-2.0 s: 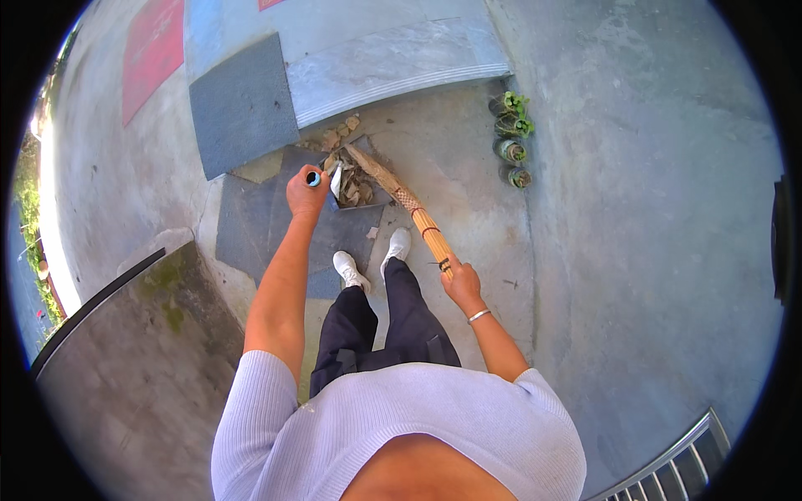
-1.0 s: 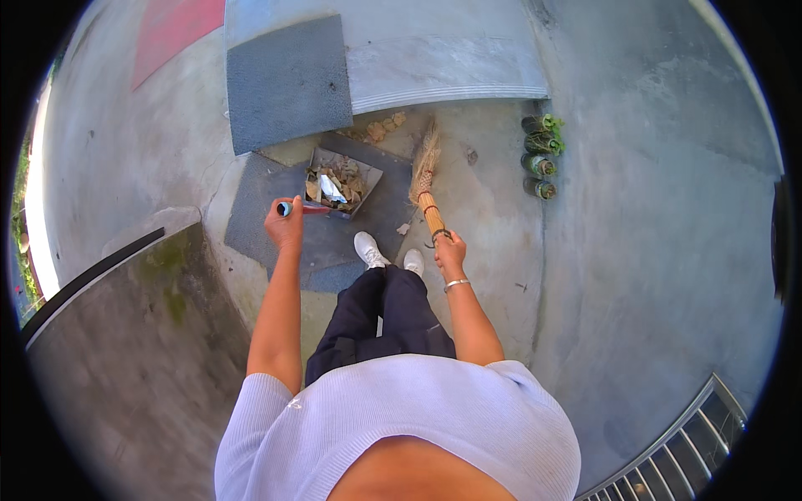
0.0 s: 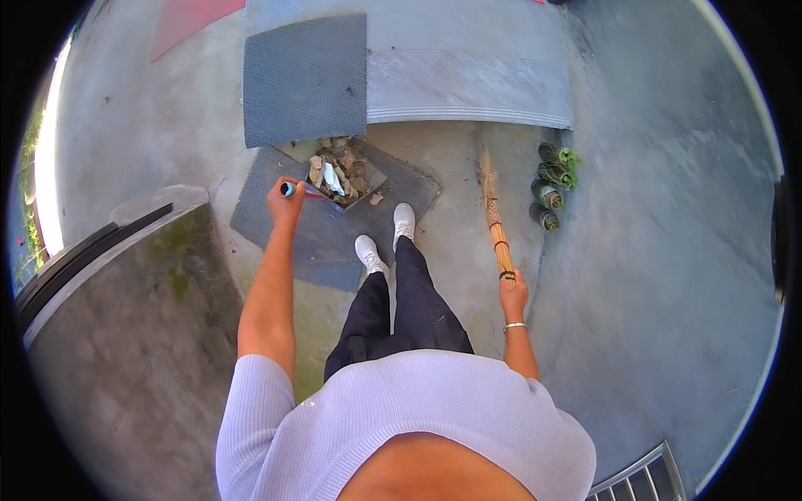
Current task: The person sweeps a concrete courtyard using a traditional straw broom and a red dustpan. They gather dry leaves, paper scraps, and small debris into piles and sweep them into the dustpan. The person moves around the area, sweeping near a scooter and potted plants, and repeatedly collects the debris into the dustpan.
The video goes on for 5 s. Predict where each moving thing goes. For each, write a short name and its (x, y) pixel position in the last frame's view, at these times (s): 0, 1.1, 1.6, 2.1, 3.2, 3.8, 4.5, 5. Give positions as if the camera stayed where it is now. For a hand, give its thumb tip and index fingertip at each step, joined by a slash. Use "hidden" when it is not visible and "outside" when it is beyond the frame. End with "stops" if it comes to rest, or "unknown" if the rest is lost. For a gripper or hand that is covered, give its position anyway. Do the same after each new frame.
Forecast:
straw broom: (494, 215) (363, 201) (400, 229) (285, 209) (301, 206) (196, 180) (209, 208) (130, 164)
dustpan with long red handle: (343, 177) (306, 190) (243, 198) (217, 208) (221, 226) (205, 234) (187, 231) (115, 196)
left hand: (301, 182)/(295, 183) (294, 196)/(288, 198) (212, 235)/(209, 234) (182, 256)/(180, 255) (201, 282)/(200, 283) (196, 264)/(196, 265) (188, 260)/(188, 263) (116, 243)/(117, 246)
right hand: (502, 276)/(511, 266) (415, 260)/(419, 242) (414, 280)/(418, 276) (324, 251)/(334, 241) (335, 259)/(343, 246) (233, 196)/(227, 180) (237, 204)/(233, 193) (160, 164)/(155, 154)

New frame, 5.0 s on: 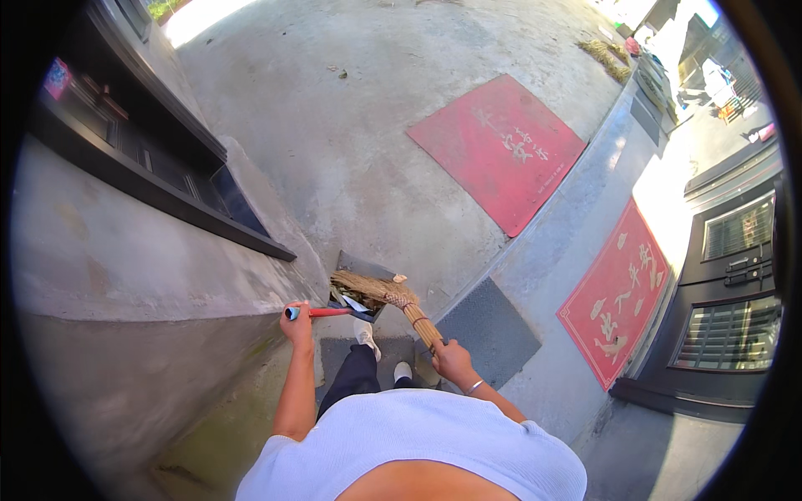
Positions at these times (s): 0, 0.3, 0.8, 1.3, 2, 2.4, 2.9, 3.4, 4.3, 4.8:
straw broom: (400, 299) (394, 214) (370, 83) (387, 42) (408, 60) (384, 25) (374, 51) (378, 15) (339, 36) (313, 21)
dustpan with long red handle: (361, 291) (357, 209) (344, 97) (314, 57) (315, 34) (325, 32) (334, 36) (318, 36) (305, 51) (294, 57)
left hand: (305, 303)/(302, 307) (308, 211)/(305, 215) (302, 104)/(300, 108) (280, 65)/(280, 67) (279, 35)/(278, 36) (293, 27)/(291, 30) (302, 22)/(300, 24) (291, 33)/(290, 35) (291, 20)/(291, 25) (289, 47)/(290, 51)
right hand: (435, 358)/(437, 344) (435, 269)/(437, 256) (416, 121)/(416, 106) (418, 56)/(420, 57) (409, 58)/(407, 59) (395, 31)/(396, 33) (396, 49)/(396, 50) (395, 19)/(396, 20) (363, 27)/(365, 26) (339, 13)/(340, 16)

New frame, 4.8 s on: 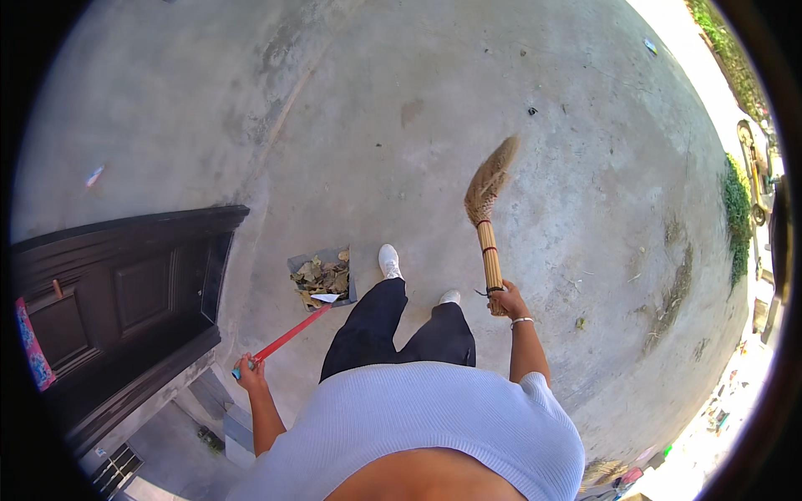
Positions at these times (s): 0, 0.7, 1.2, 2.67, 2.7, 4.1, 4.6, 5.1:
straw broom: (484, 215) (504, 188) (466, 107) (588, 74) (575, 61) outside outside outside
dustpan with long red handle: (322, 279) (336, 259) (369, 205) (435, 52) (438, 47) outside outside outside
curled brown leaf: outside outside outside outside outside outside (656, 63) (656, 63)
left hand: (244, 355)/(243, 355) (255, 352)/(252, 353) (243, 283)/(241, 289) (343, 27)/(338, 36) (351, 19)/(344, 27) outside outside outside
right hand: (495, 291)/(502, 279) (528, 234)/(531, 233) (498, 156)/(499, 155) (598, 99)/(599, 103) (590, 86)/(590, 89) outside outside outside

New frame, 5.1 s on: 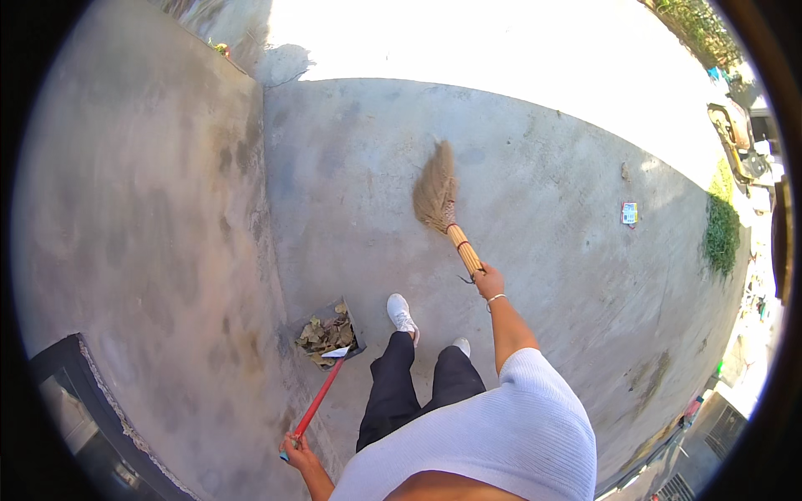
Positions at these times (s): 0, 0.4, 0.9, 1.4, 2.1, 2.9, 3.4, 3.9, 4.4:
straw broom: (450, 219) (539, 192) (354, 83) (582, 153) (530, 19) outside outside outside outside
dustpan with long red handle: (327, 336) (319, 305) (344, 234) (360, 165) (434, 9) outside outside outside outside
left hand: (286, 438)/(284, 440) (270, 414)/(268, 415) (271, 371)/(274, 371) (244, 259)/(243, 266) outside outside outside outside outside
right hand: (476, 272)/(477, 265) (539, 246)/(540, 245) (386, 113)/(385, 114) (572, 171)/(569, 177) (560, 48)/(558, 54) (608, 18)/(606, 23) (643, 14)/(642, 18) outside outside

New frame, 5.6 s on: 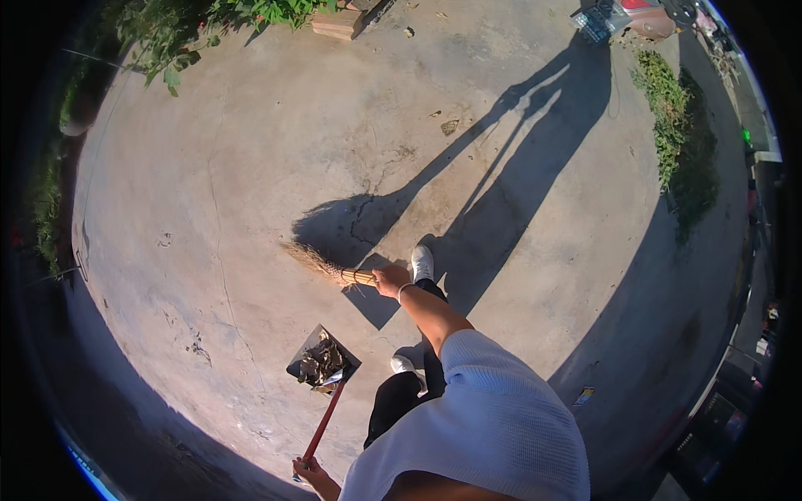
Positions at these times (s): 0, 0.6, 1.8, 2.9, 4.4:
straw broom: (338, 273) (469, 115) outside outside outside
dustpan with long red handle: (323, 362) (293, 255) (275, 105) outside outside
left hand: (303, 458)/(285, 459) (228, 364)/(224, 364) (176, 173)/(170, 182) outside/(221, 13) unknown
right hand: (382, 277)/(382, 274) (470, 157)/(477, 159) (359, 3)/(363, 7) outside outside

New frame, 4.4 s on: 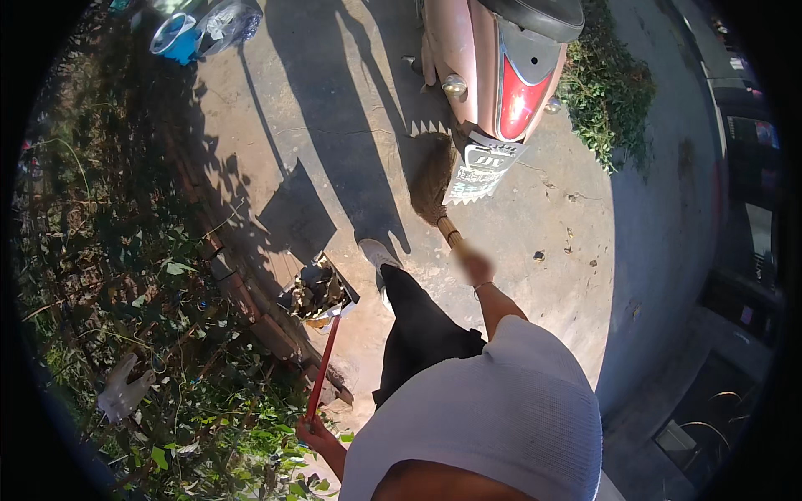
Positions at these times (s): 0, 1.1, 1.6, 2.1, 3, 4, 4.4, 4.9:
straw broom: (437, 209) (640, 260) (596, 333) (593, 316) (627, 312) (671, 231) (680, 259) (656, 318)
dustpan with long red handle: (320, 292) (538, 272) (641, 254) (671, 216) (675, 205) (693, 210) (686, 205) (678, 224)
left hand: (304, 424)/(299, 420) (515, 370)/(506, 362) (638, 268)/(656, 253) (695, 184)/(688, 179) (704, 173)/(699, 167) (723, 181)/(723, 178) (720, 184)/(717, 183) (710, 194)/(709, 188)
right hand: (464, 256)/(467, 251) (631, 279)/(622, 284) (588, 366)/(586, 367) (591, 310)/(592, 316) (627, 311)/(628, 313) (670, 259)/(667, 254) (675, 275)/(673, 275) (661, 314)/(662, 315)

